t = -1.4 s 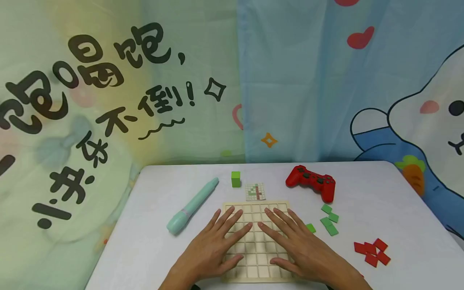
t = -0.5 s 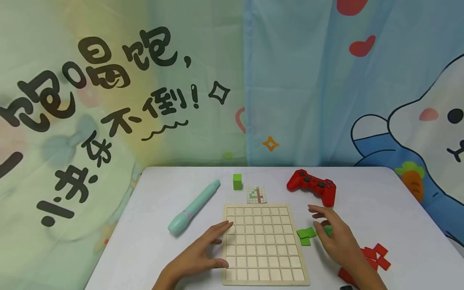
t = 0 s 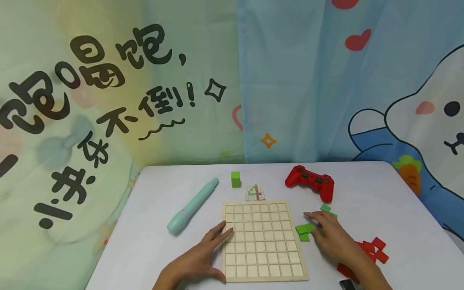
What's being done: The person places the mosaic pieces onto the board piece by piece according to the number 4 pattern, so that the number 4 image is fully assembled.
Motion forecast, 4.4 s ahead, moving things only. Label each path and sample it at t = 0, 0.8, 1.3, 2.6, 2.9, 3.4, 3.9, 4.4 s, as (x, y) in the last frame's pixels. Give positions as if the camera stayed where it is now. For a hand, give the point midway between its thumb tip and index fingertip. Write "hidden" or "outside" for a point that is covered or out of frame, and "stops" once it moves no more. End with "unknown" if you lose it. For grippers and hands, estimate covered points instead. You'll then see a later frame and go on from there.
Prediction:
mint green square tile: hidden hidden hidden (331, 228) (327, 226) (297, 210) (272, 206) (269, 205)
right hand: (309, 220) (316, 218) (325, 216) (335, 227) (329, 225) (302, 211) (279, 205) (272, 204)

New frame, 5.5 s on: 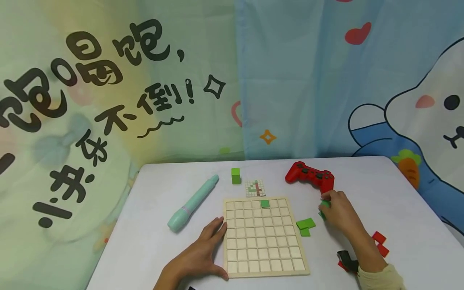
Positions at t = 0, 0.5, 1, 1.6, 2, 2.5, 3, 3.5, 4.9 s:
mint green square tile: (326, 204) (326, 203) (325, 202) (270, 205) (256, 211) stops
right hand: (324, 200) (333, 203) (330, 203) (276, 204) (264, 208) (266, 208) (315, 208) (315, 220) (318, 219)

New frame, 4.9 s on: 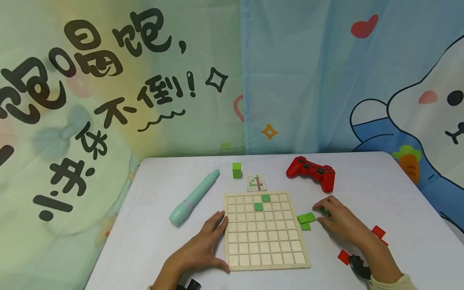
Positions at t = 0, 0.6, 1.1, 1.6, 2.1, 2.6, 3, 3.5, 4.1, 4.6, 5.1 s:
lime green square tile: (310, 217) (310, 218) (314, 215) (283, 212) (253, 216) stops
right hand: (318, 213) (314, 218) (316, 214) (287, 211) (258, 214) (256, 215) (261, 213) (300, 211) (306, 215) (307, 217) (302, 215)

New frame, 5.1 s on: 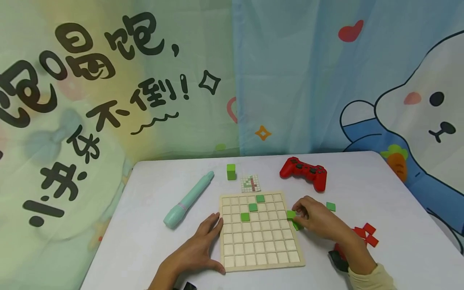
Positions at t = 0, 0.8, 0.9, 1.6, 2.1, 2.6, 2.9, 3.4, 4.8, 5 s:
lime green square tile: (291, 214) (238, 229) stops
mint green square tile: (318, 208) (318, 208) (318, 208) (318, 208) (318, 208) (318, 208) (318, 208) (319, 208) (249, 230) (241, 236)
right hand: (295, 214) (247, 226) (245, 227) (245, 225) (252, 220) (298, 215) (307, 217) (320, 209) (255, 227) (249, 232)

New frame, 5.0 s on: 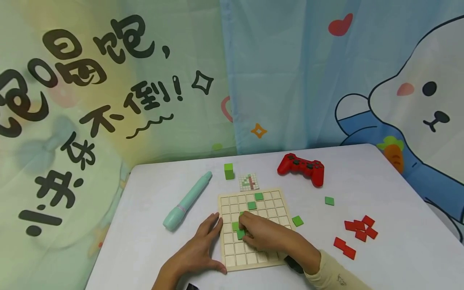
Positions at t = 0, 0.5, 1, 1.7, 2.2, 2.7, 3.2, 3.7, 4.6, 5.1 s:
mint green square tile: (329, 201) (329, 201) (329, 201) (329, 201) (329, 201) (329, 201) (328, 199) (329, 200) (322, 203) (314, 206)
right hand: (248, 231) (244, 235) (243, 234) (309, 197) (305, 212) (309, 206) (323, 198) (328, 199) (324, 203) (314, 207)

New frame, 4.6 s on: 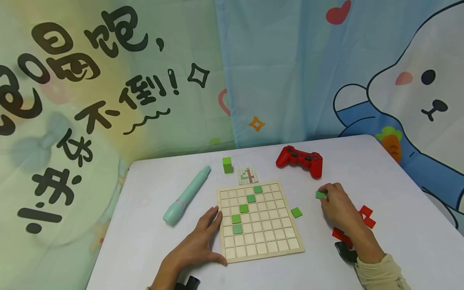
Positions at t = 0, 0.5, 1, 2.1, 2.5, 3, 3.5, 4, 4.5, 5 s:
mint green square tile: (320, 195) (313, 198) (306, 200) (258, 220) (259, 223) (258, 223) (250, 226) stops
right hand: (322, 195) (313, 199) (305, 201) (261, 219) (261, 222) (260, 222) (254, 224) (250, 226) (275, 207) (303, 206)

